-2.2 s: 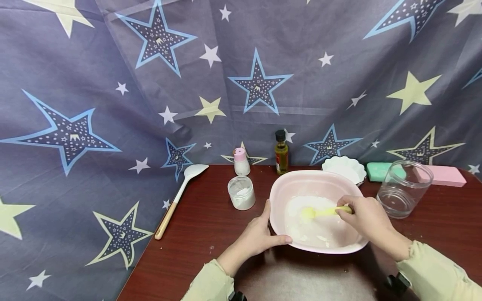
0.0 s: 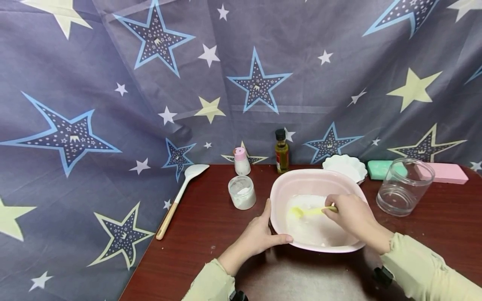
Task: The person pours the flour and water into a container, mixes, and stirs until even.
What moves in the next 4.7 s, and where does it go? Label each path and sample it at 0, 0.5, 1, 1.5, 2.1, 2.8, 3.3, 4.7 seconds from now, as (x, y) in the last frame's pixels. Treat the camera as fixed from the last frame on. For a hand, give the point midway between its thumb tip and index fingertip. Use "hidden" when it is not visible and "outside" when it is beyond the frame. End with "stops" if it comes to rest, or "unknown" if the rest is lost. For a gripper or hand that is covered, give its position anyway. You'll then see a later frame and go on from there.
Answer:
yellow plastic spoon: (313, 212) (332, 205) (351, 211) (354, 227) (322, 228) (312, 209) (330, 200) (346, 229)
right hand: (321, 209) (338, 205) (357, 208) (355, 221) (328, 223) (319, 209) (332, 203) (348, 222)

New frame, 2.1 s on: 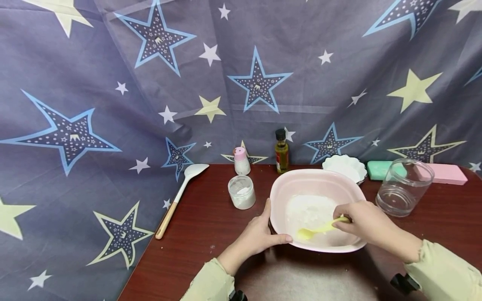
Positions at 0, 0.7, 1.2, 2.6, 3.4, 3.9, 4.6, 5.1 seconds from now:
yellow plastic spoon: (322, 228) (312, 209) (330, 200) (346, 229) (311, 217) (326, 211) (352, 213) (351, 223)
right hand: (328, 223) (319, 209) (332, 203) (348, 222) (318, 215) (333, 210) (356, 211) (351, 219)

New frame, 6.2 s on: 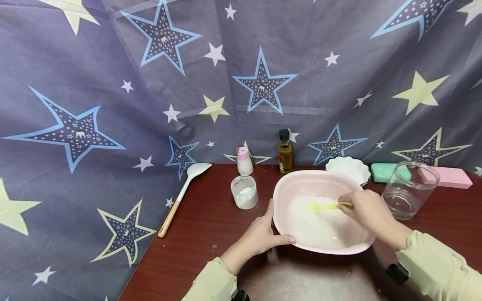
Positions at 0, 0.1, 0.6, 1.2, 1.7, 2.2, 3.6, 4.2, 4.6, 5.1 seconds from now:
yellow plastic spoon: (328, 207) (330, 204) (345, 202) (360, 214) (355, 227) (332, 228) (336, 202) (356, 214) (356, 224) (335, 228)
right hand: (332, 205) (333, 204) (348, 202) (362, 209) (354, 220) (333, 221) (339, 201) (358, 209) (355, 216) (336, 222)

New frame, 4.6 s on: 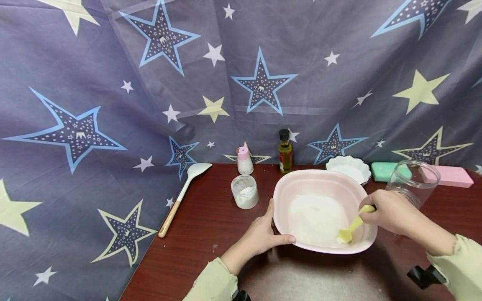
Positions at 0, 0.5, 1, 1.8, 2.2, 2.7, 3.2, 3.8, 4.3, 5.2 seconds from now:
yellow plastic spoon: (355, 223) (335, 228) (316, 216) (336, 200) (349, 203) (356, 214) (348, 227) (321, 227) (314, 215) (340, 205)
right hand: (355, 216) (336, 222) (321, 213) (338, 201) (352, 204) (357, 211) (349, 222) (324, 223) (318, 213) (344, 206)

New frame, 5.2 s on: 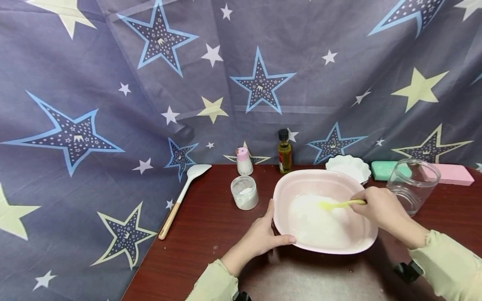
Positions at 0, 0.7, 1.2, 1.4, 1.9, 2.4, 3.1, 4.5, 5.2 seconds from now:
yellow plastic spoon: (340, 205) (358, 211) (357, 220) (354, 225) (334, 227) (320, 216) (318, 203) (355, 222) (332, 229)
right hand: (344, 205) (358, 209) (360, 216) (356, 219) (337, 223) (324, 213) (323, 204) (356, 220) (334, 226)

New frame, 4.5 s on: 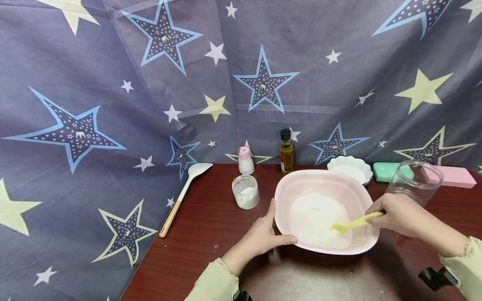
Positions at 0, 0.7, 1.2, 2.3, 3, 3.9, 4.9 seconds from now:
yellow plastic spoon: (357, 222) (334, 229) (320, 216) (341, 204) (359, 213) (339, 231) (322, 201)
right hand: (359, 221) (337, 226) (324, 214) (344, 205) (358, 214) (343, 228) (326, 204)

